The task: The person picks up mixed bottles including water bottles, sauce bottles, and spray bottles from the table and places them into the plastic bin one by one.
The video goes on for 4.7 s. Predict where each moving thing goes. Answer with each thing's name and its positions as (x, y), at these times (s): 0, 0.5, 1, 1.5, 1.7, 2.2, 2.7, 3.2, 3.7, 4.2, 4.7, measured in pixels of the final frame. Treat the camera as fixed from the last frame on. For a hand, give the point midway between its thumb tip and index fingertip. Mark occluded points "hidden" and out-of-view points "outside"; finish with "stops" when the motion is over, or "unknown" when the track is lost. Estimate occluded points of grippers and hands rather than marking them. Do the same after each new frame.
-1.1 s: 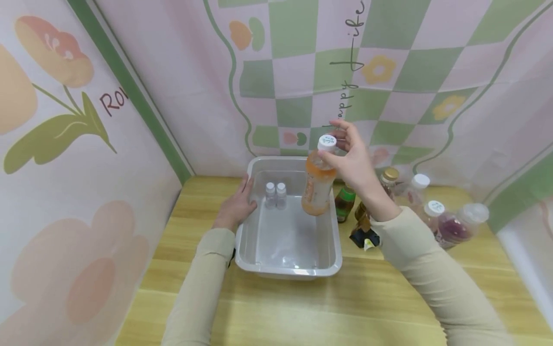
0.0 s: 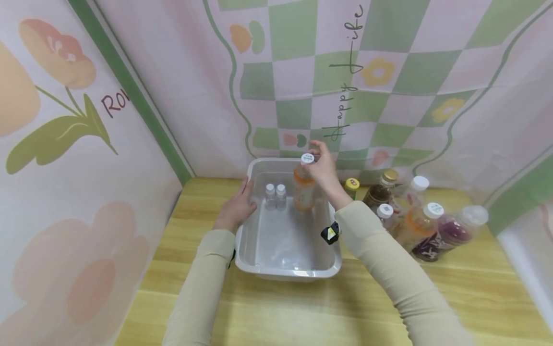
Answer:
orange drink bottle with white cap: (304, 185) (300, 193) stops
right hand: (320, 155) (315, 161) (312, 166) (313, 165) (313, 165) (312, 163) (325, 155) (372, 143) (446, 150) (488, 173) (494, 200)

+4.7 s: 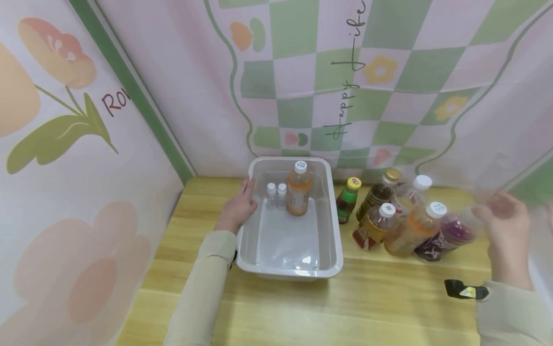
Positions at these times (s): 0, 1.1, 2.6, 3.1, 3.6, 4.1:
purple drink bottle: (448, 235) (450, 235) hidden hidden hidden (370, 182)
right hand: (498, 199) (490, 209) unknown

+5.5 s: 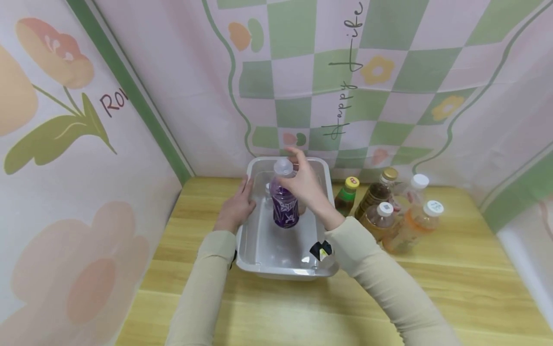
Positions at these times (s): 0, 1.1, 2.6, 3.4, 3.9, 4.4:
purple drink bottle: (284, 197) (270, 200) stops
right hand: (293, 164) (279, 176) (277, 174) (340, 150) (413, 153) (441, 174)

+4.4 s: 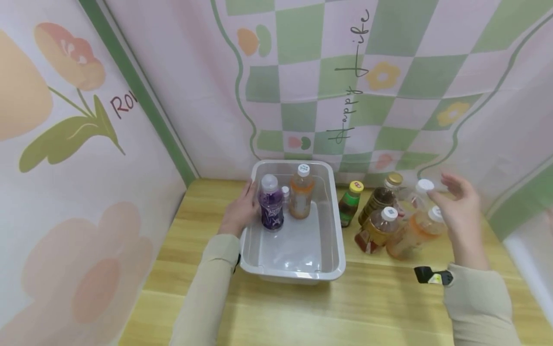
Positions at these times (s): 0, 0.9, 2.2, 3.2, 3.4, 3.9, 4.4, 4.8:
orange drink bottle with white cap: (416, 233) (417, 232) (418, 231) (442, 217) (437, 218) (403, 214) (367, 211) (341, 207)
right hand: (446, 180) (444, 203) (454, 203) (496, 183) (488, 180) (445, 173) (400, 166) (367, 161)

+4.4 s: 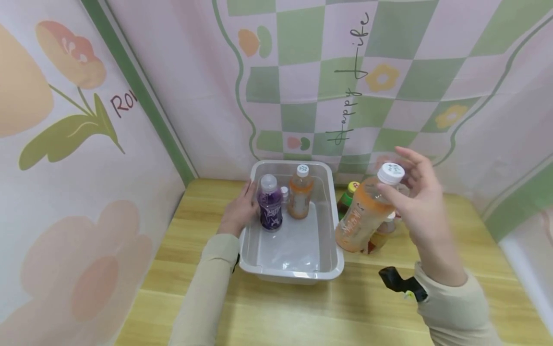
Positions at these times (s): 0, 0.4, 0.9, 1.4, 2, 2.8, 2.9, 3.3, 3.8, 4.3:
orange drink bottle with white cap: (365, 211) (341, 207) (322, 202) (302, 201) (295, 206) (293, 210) stops
right hand: (398, 167) (366, 162) (340, 159) (317, 171) (307, 183) (304, 190) (305, 190) (304, 189) (305, 186) (330, 172)

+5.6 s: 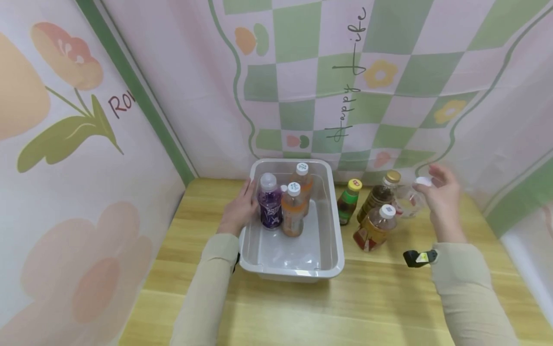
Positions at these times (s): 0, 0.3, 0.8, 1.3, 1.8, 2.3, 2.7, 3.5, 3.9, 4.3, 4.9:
clear water bottle with red label: (410, 200) (410, 200) (410, 199) (413, 196) (429, 186) (438, 177) (418, 172) (344, 183) (312, 199) (294, 210) (276, 221)
right hand: (432, 173) (431, 178) (431, 181) (440, 176) (466, 163) (483, 144) (461, 134) (374, 141) (336, 154) (308, 172) (288, 190)

